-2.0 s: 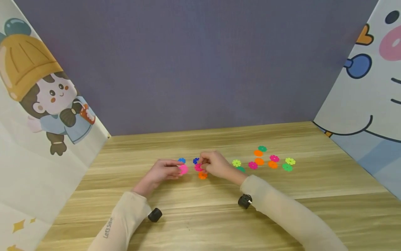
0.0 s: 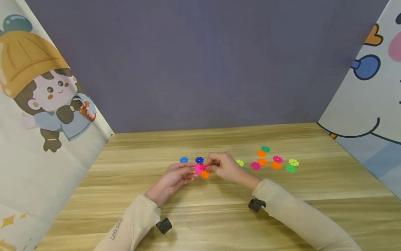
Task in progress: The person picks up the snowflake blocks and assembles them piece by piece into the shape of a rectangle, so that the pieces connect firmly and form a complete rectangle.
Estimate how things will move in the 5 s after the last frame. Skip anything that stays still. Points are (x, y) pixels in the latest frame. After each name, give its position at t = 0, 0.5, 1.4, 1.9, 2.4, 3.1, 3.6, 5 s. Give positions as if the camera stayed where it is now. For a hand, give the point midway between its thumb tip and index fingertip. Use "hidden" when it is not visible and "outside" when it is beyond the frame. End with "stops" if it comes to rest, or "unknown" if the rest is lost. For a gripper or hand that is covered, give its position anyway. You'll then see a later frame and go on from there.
pink snowflake block: (198, 169) (195, 169) (177, 170) (169, 171) (168, 171) (168, 171) (168, 171) (187, 171)
pink snowflake block: (203, 167) (202, 167) (184, 167) (176, 168) (175, 168) (175, 168) (175, 168) (194, 169)
light blue snowflake block: (184, 160) (184, 160) (184, 160) (184, 160) (184, 160) (180, 163) (183, 164) (208, 170)
left hand: (197, 169) (194, 169) (178, 169) (169, 171) (167, 171) (167, 171) (168, 171) (187, 171)
right hand: (208, 169) (204, 168) (193, 164) (186, 162) (184, 161) (181, 164) (184, 166) (211, 168)

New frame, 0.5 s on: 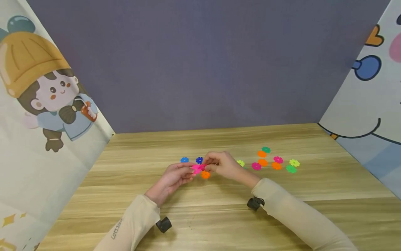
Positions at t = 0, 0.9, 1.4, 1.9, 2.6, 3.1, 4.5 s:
pink snowflake block: (196, 169) (178, 170) (170, 171) (169, 171) (169, 171) (169, 170) (188, 171)
pink snowflake block: (202, 167) (185, 167) (177, 168) (176, 168) (176, 168) (176, 168) (195, 169)
light blue snowflake block: (184, 160) (184, 160) (184, 160) (184, 160) (181, 163) (183, 163) (209, 170)
left hand: (195, 169) (179, 169) (170, 171) (168, 171) (168, 171) (169, 171) (188, 171)
right hand: (205, 168) (194, 164) (187, 162) (184, 161) (182, 164) (185, 166) (212, 168)

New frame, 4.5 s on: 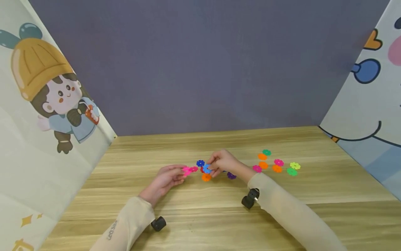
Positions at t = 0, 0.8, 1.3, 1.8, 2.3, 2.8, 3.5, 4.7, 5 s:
pink snowflake block: (187, 171) (196, 175) (196, 177) (194, 177) (191, 173) (193, 174) (193, 186) (187, 185) (186, 185)
pink snowflake block: (194, 169) (202, 174) (203, 175) (201, 175) (198, 173) (199, 172) (197, 180) (191, 178) (190, 178)
light blue snowflake block: (207, 169) (211, 173) (210, 173) (208, 174) (205, 171) (205, 169) (201, 173) (194, 170) (194, 171)
left hand: (187, 171) (195, 175) (195, 176) (194, 176) (193, 171) (194, 174) (200, 178) (191, 174) (190, 174)
right hand: (210, 168) (214, 173) (213, 173) (211, 174) (209, 172) (209, 169) (203, 171) (202, 161) (200, 163)

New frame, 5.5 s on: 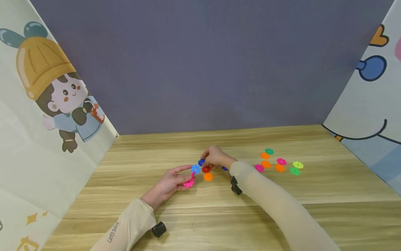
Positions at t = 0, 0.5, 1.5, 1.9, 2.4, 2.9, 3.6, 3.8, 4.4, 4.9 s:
pink snowflake block: (189, 184) (188, 183) (192, 184) (194, 186) (195, 188) (196, 189) (198, 188) (198, 188) (196, 184) (190, 182)
pink snowflake block: (192, 177) (192, 176) (197, 177) (200, 180) (201, 182) (202, 182) (204, 183) (204, 181) (202, 179) (196, 177)
light blue snowflake block: (196, 169) (195, 168) (202, 172) (205, 174) (207, 177) (207, 177) (210, 177) (210, 176) (208, 173) (200, 170)
dark blue snowflake block: (202, 162) (206, 161) (212, 163) (213, 167) (213, 170) (212, 170) (213, 171) (212, 169) (211, 167) (204, 163)
left hand: (193, 173) (192, 173) (198, 174) (202, 176) (204, 178) (204, 179) (206, 179) (206, 178) (205, 174) (197, 172)
right hand: (203, 165) (208, 162) (215, 163) (216, 167) (216, 169) (214, 169) (216, 170) (215, 170) (215, 167) (213, 160)

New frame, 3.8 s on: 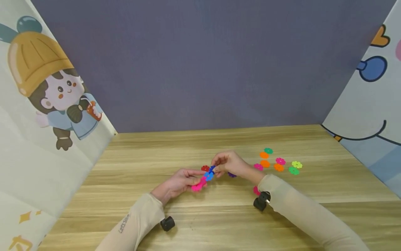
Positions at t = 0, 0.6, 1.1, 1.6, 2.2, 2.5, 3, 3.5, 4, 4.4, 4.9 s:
pink snowflake block: (197, 188) (195, 184) (189, 182) (185, 184) (184, 183) (184, 183) (185, 184) (185, 183) (184, 184) (185, 184) (188, 184)
pink snowflake block: (203, 181) (201, 179) (194, 176) (191, 177) (190, 177) (190, 177) (190, 177) (190, 177) (190, 177) (191, 178) (195, 178)
light blue snowflake block: (209, 176) (207, 173) (199, 170) (196, 171) (195, 171) (194, 171) (194, 171) (194, 171) (194, 171) (196, 171) (199, 172)
dark blue snowflake block: (212, 169) (210, 167) (203, 163) (200, 164) (198, 164) (198, 165) (198, 164) (198, 164) (198, 165) (200, 165) (204, 165)
red snowflake block: (205, 168) (205, 168) (205, 168) (205, 168) (205, 169) (205, 170) (206, 172) (206, 173) (208, 171) (212, 169) (215, 162)
left hand: (205, 178) (204, 174) (196, 172) (193, 173) (191, 174) (191, 174) (192, 174) (192, 174) (191, 174) (193, 174) (196, 174)
right hand: (214, 169) (214, 167) (212, 160) (208, 166) (206, 169) (208, 172) (209, 173) (208, 175) (210, 173) (212, 166) (217, 160)

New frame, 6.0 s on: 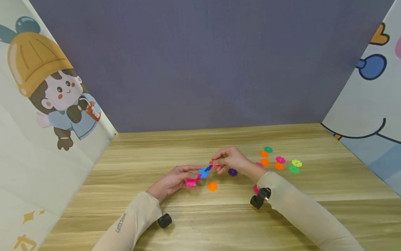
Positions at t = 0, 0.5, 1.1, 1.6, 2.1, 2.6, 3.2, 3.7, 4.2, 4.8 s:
pink snowflake block: (198, 178) (198, 179) (196, 178) (194, 175) (195, 176) (194, 177) (194, 177) (195, 178) (192, 176) (191, 172)
light blue snowflake block: (204, 173) (204, 175) (201, 174) (200, 172) (201, 172) (200, 173) (200, 174) (201, 174) (197, 171) (192, 166)
dark blue snowflake block: (209, 168) (209, 171) (207, 170) (206, 168) (205, 167) (205, 169) (206, 170) (206, 170) (202, 166) (194, 159)
red snowflake block: (214, 165) (214, 167) (212, 167) (210, 164) (210, 163) (210, 165) (210, 166) (211, 165) (206, 161) (195, 152)
left hand: (201, 174) (201, 175) (199, 174) (198, 171) (197, 172) (197, 174) (198, 174) (198, 174) (195, 172) (192, 166)
right hand: (215, 163) (215, 166) (213, 165) (212, 162) (211, 162) (211, 163) (211, 165) (212, 163) (215, 166) (212, 179)

